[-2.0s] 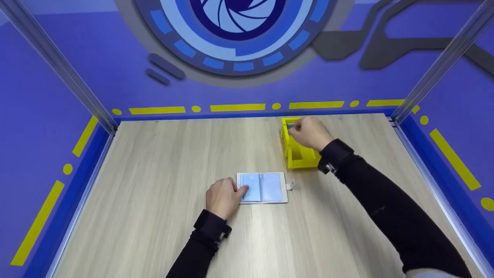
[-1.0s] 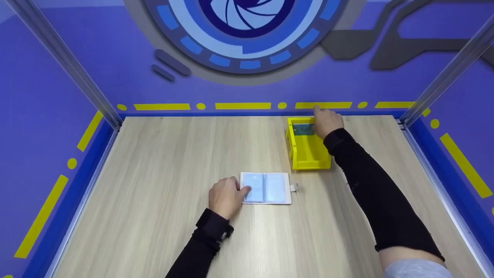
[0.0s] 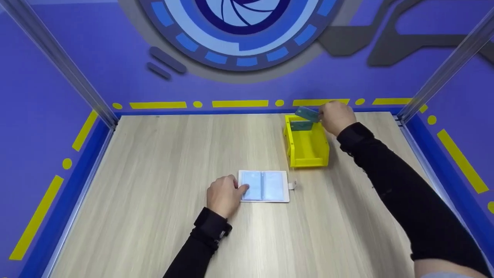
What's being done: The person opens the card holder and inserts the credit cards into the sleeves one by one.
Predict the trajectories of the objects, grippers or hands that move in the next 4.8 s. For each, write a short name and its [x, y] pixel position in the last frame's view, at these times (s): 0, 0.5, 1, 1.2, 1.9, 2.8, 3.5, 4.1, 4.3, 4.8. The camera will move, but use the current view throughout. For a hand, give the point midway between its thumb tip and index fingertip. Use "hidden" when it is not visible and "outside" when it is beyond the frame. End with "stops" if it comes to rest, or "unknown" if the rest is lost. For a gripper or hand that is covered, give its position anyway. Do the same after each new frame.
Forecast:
teal credit card: [308, 114] [305, 124] [282, 155] [276, 169] [273, 180] [269, 182] [264, 184] [263, 184] stops
right hand: [323, 120] [315, 136] [296, 167] [290, 178] [288, 187] [283, 193] [279, 197] stops

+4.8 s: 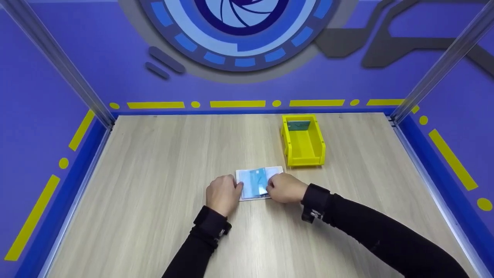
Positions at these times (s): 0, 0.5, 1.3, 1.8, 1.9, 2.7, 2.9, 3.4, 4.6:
right hand: [273, 193] [270, 195] [267, 193] [273, 188] [275, 187] [286, 186] [287, 175] [280, 177] [278, 175]

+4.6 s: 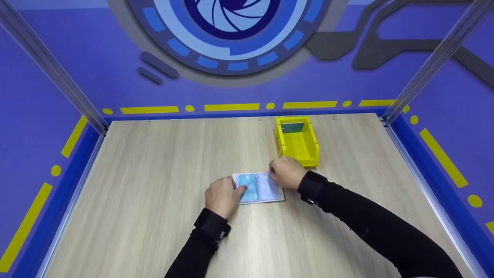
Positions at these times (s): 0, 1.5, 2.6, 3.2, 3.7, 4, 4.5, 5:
right hand: [274, 177] [249, 179] [300, 135] [308, 124] stops

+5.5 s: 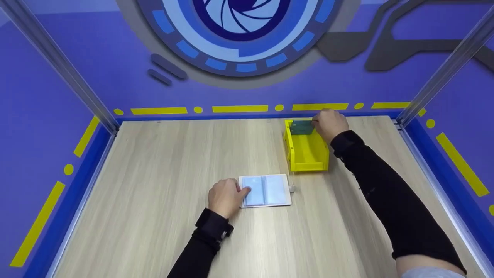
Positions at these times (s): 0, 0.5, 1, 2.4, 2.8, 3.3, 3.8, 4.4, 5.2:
teal credit card: [302, 127] [304, 119] [298, 128] [273, 185] [273, 185] [272, 185] stops
right hand: [315, 126] [318, 124] [310, 136] [287, 191] [287, 191] [287, 192] [285, 194] stops

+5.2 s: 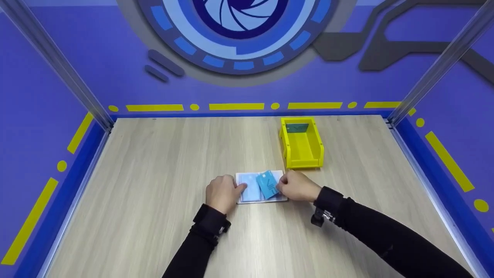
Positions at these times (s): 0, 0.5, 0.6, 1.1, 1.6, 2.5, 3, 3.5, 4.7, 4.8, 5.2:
teal credit card: [267, 185] [267, 183] [265, 183] [261, 184] [260, 185] [255, 184] stops
right hand: [281, 192] [281, 191] [280, 192] [277, 193] [276, 195] [268, 195] [267, 192] [265, 190] [286, 183] [285, 186] [293, 184]

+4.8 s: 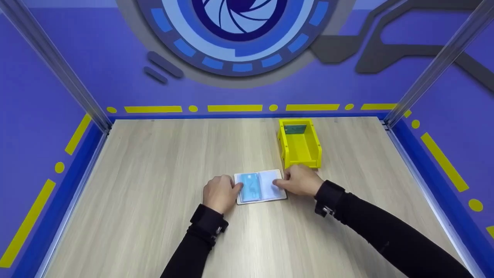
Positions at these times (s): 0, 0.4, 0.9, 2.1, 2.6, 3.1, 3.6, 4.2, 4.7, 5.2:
white card holder: [260, 187] [260, 187] [267, 185] [248, 188] [247, 186] [248, 186] [249, 185] [267, 161] [254, 185] [252, 189]
left hand: [241, 190] [240, 190] [241, 189] [230, 181] [237, 185] [238, 190] [240, 192] [241, 182] stops
right hand: [283, 187] [291, 185] [299, 177] [243, 181] [256, 190] [258, 184] [257, 183] [271, 162] [257, 186] [256, 189]

